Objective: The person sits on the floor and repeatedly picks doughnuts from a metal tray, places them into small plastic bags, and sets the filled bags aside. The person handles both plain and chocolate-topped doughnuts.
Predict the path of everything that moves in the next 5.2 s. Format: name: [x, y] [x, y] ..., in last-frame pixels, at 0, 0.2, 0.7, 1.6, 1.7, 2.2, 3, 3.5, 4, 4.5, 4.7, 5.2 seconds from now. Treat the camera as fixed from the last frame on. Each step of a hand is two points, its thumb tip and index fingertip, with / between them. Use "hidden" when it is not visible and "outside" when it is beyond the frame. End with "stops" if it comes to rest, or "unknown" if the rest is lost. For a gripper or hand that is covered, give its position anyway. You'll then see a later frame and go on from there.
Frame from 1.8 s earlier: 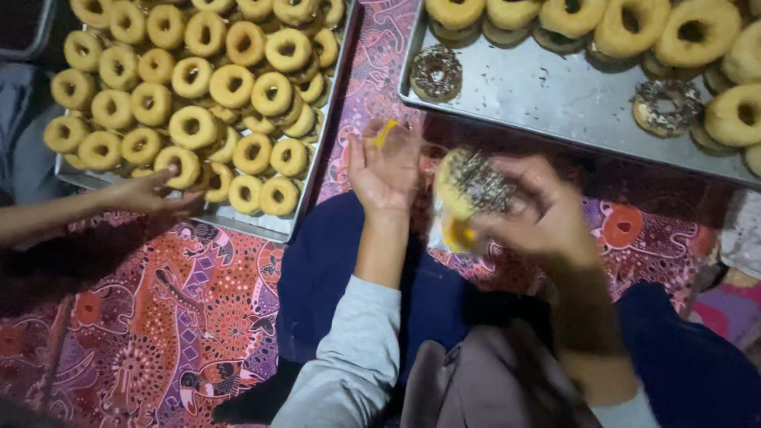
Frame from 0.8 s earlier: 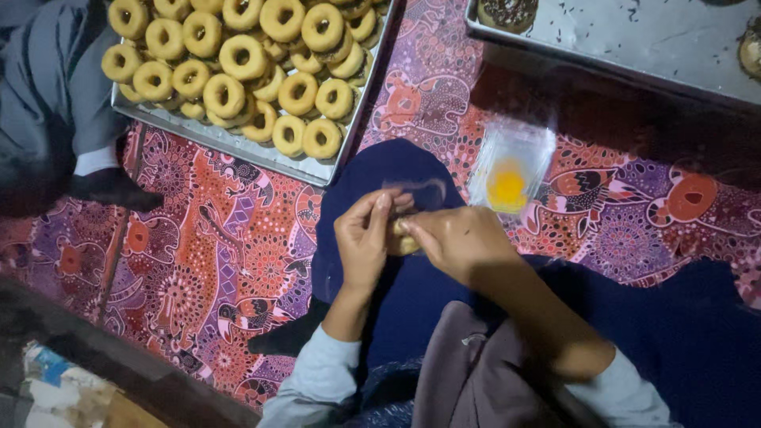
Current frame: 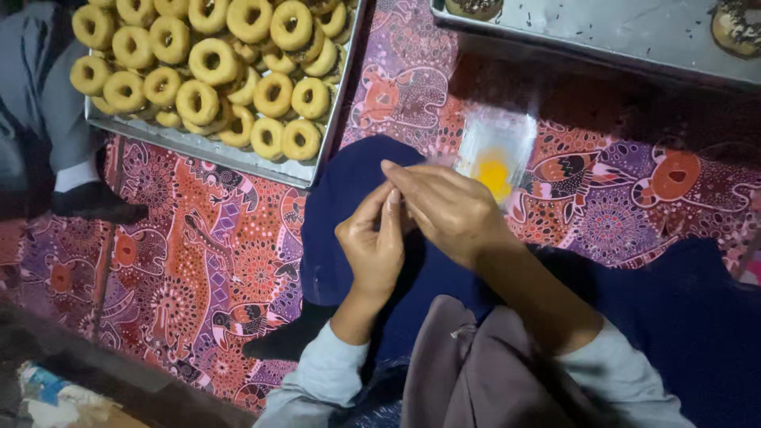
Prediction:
chocolate sprinkle doughnut: [408, 225] [411, 224] [417, 220] [563, 171] [564, 172] [566, 177] [571, 189] stops
chocolate sprinkle doughnut: [473, 5] [473, 5] [473, 5] [473, 5] [473, 5] [473, 5] [497, 13] [455, 110] [430, 182] [407, 245] [398, 232] [405, 222]
clear bag with yellow logo: [407, 208] [420, 191] [418, 213] [559, 171] [559, 172] [562, 176] [569, 189] stops
clear bag with yellow logo: hidden hidden [516, 153] [503, 148] [502, 151] [530, 152] [393, 98] [449, 95] [412, 208] [408, 242] [398, 220] [405, 214]
left hand: [393, 189]/[395, 173] [393, 192]/[398, 180] [376, 181]/[396, 183] [500, 156]/[505, 142] [506, 157]/[508, 147] [509, 114]/[506, 99] [354, 84]/[383, 77] [407, 98]/[434, 60] [400, 208]/[409, 200] [391, 211]/[396, 202] [371, 207]/[379, 195] [372, 192]/[381, 188]
right hand: [418, 202]/[405, 176] [440, 156]/[431, 118] [437, 186]/[419, 182] [578, 152]/[599, 137] [555, 143]/[579, 127] [550, 151]/[556, 127] [498, 46]/outside [458, 128]/[487, 73] [427, 206]/[422, 189] [402, 210]/[394, 185] [441, 177]/[443, 166] [420, 189]/[411, 186]

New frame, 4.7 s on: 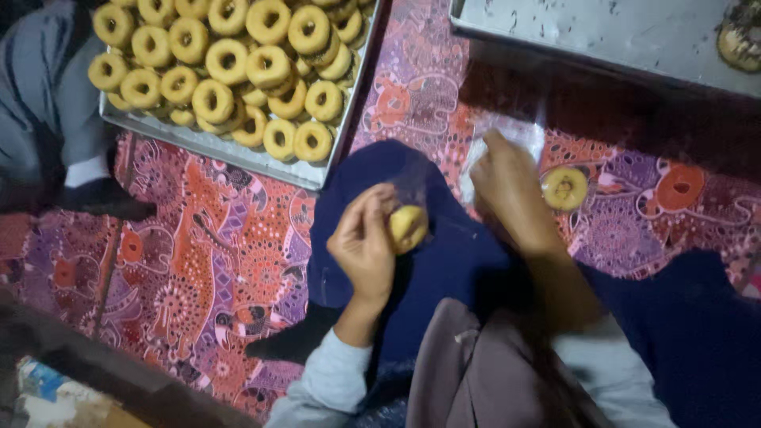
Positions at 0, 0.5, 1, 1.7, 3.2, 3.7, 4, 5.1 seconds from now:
chocolate sprinkle doughnut: [405, 228] [412, 221] [425, 201] [494, 185] hidden [596, 217] stops
golden doughnut with sprinkled side: outside outside outside outside outside outside outside [414, 261]
clear bag with yellow logo: [407, 216] [414, 212] [434, 193] [497, 183] hidden [593, 216] stops
clear bag with yellow logo: hidden hidden [518, 150] [518, 150] [592, 160] [599, 134] [566, 120] [426, 261]
left hand: [381, 202]/[388, 191] [381, 189]/[390, 186] [397, 182]/[400, 176] [466, 193]/[462, 195] [618, 140]/[623, 128] [587, 106]/[578, 98] [523, 95]/[556, 94] [407, 242]/[418, 240]
right hand: [449, 177]/[452, 166] [428, 189]/[419, 185] [439, 166]/[429, 173] [508, 185]/[513, 172] [679, 172]/[702, 140] outside outside [449, 269]/[447, 264]

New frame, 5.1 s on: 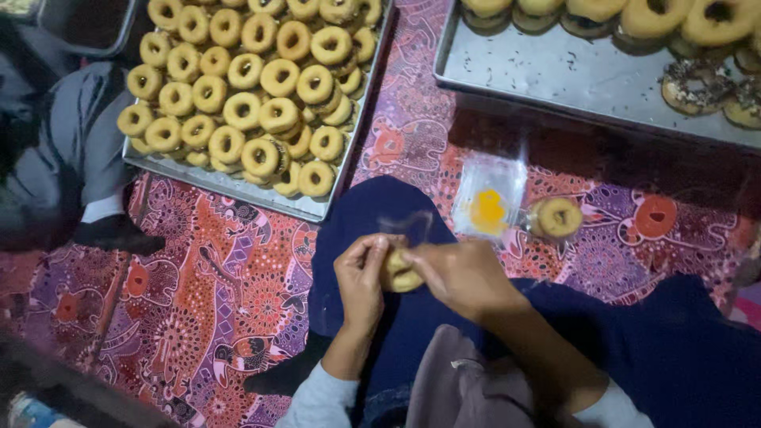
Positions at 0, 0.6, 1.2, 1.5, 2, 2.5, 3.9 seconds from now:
golden doughnut with sprinkled side: [402, 270] [401, 250] [381, 284] [378, 288] [435, 242] [568, 219] hidden
clear bag with yellow logo: [403, 256] [412, 242] [388, 271] [382, 276] [428, 241] [556, 221] hidden
left hand: [387, 240]/[397, 239] [393, 244]/[398, 235] [351, 246]/[364, 239] [356, 253]/[362, 254] [400, 262]/[402, 260] [554, 208]/[535, 210] [515, 194]/[517, 186]
right hand: [421, 258]/[419, 255] [434, 213]/[435, 175] [417, 253]/[411, 250] [398, 245]/[392, 248] [454, 250]/[455, 242] [574, 208]/[585, 201] [569, 200]/[605, 172]

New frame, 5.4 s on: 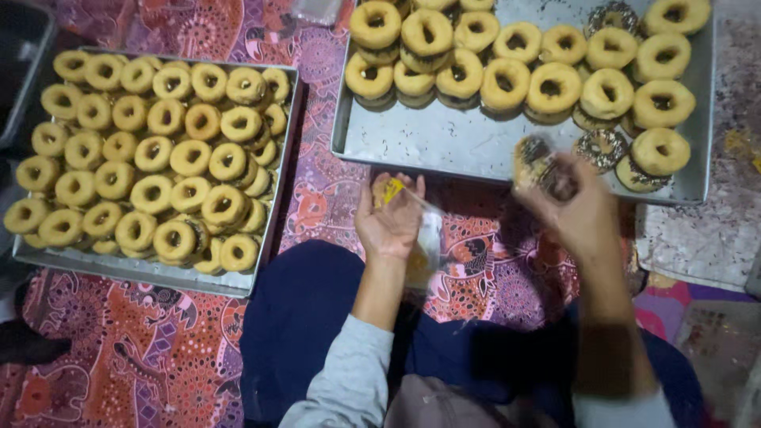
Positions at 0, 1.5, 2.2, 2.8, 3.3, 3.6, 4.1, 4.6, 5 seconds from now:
doughnut with brown and white sprinkles: [542, 169] [288, 327] [321, 333] [326, 296] hidden hidden hidden [461, 271] [461, 271]
golden doughnut with sprinkled side: [660, 151] [660, 151] [660, 151] [660, 151] [660, 151] [660, 151] [660, 151] [660, 151] [576, 224]
clear bag with yellow logo: [398, 194] [298, 321] [325, 322] [327, 295] hidden hidden hidden [461, 271] [461, 271]
clear bag with yellow logo: hidden hidden hidden [390, 236] [395, 227] [410, 216] [452, 225] [419, 241] [420, 216]
left hand: [361, 183]/[381, 178] [292, 299]/[298, 287] [279, 304]/[301, 295] [305, 308]/[305, 312] [401, 227]/[402, 222] [412, 210]/[395, 185] [430, 262]/[432, 256] [406, 208]/[404, 204] [387, 203]/[414, 202]
right hand: [518, 196]/[549, 160] [300, 321]/[281, 302] [336, 309]/[322, 298] [354, 291]/[357, 286] [446, 214]/[460, 202] [423, 209]/[426, 199] [449, 250]/[451, 228] [538, 211]/[555, 207] [568, 245]/[606, 200]

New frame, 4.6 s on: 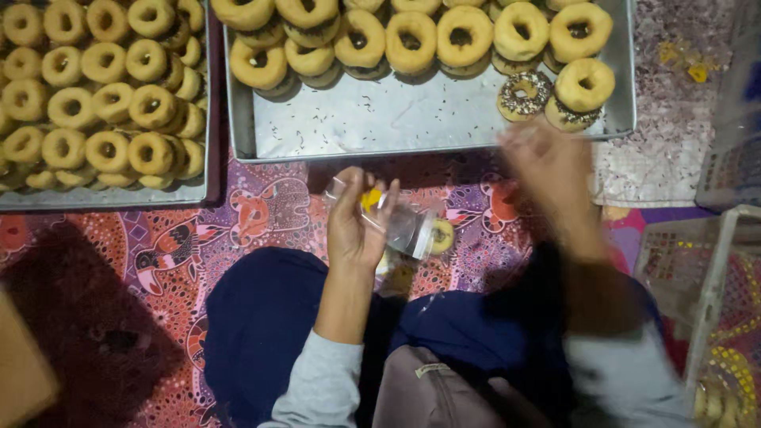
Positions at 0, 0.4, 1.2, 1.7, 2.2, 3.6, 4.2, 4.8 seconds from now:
golden doughnut with sprinkled side: [585, 83] [536, 153] [340, 212] [295, 343] [273, 339] [447, 197] [455, 212] [455, 212]
clear bag with yellow logo: [380, 212] [380, 186] [345, 221] [293, 326] [275, 324] [450, 199] [447, 219] [447, 219]
clear bag with yellow logo: hidden hidden hidden hidden [339, 233] [373, 196] [388, 195] [376, 211]
left hand: [360, 181]/[357, 178] [344, 181]/[370, 173] [398, 283]/[386, 257] [269, 312]/[276, 302] [244, 320]/[251, 307] [381, 194]/[376, 178] [375, 176]/[358, 152] [350, 187]/[345, 180]
right hand: [497, 151]/[513, 142] [527, 178]/[559, 121] [367, 238]/[358, 201] [291, 332]/[290, 325] [315, 270]/[310, 251] [459, 187]/[466, 178] [402, 189]/[401, 169] [450, 200]/[443, 193]

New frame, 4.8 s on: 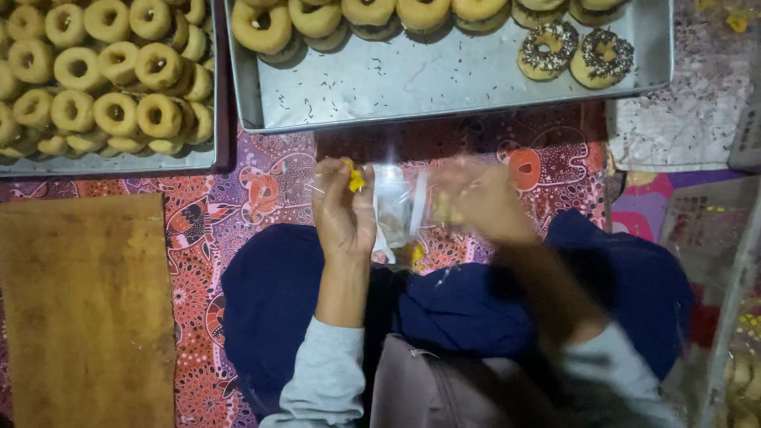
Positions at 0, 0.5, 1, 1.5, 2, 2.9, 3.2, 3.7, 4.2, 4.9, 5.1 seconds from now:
doughnut with brown and white sprinkles: [547, 50] [464, 135] [343, 182] [288, 311] [290, 306] [295, 299] [278, 298] [478, 183] [472, 194] outside hidden
clear bag with yellow logo: [366, 190] [339, 155] [325, 181] [276, 310] [265, 307] [279, 294] [265, 297] [475, 185] [472, 195] outside hidden
left hand: [340, 163]/[335, 156] [297, 161]/[320, 143] [351, 230]/[324, 192] [266, 298]/[281, 287] [277, 289]/[279, 276] [254, 285]/[267, 277] [237, 302]/[250, 304] [436, 192]/[429, 190] [448, 186]/[452, 185] [471, 207]/[473, 195] [460, 194]/[460, 181]
right hand: [446, 178]/[440, 170] [466, 170]/[486, 116] [349, 210]/[357, 162] [299, 296]/[295, 284] [278, 276]/[257, 259] [289, 262]/[283, 264] [294, 268]/[301, 267] [483, 184]/[476, 186] [487, 180]/[474, 182] [724, 272]/[758, 271] [725, 281]/[753, 277]

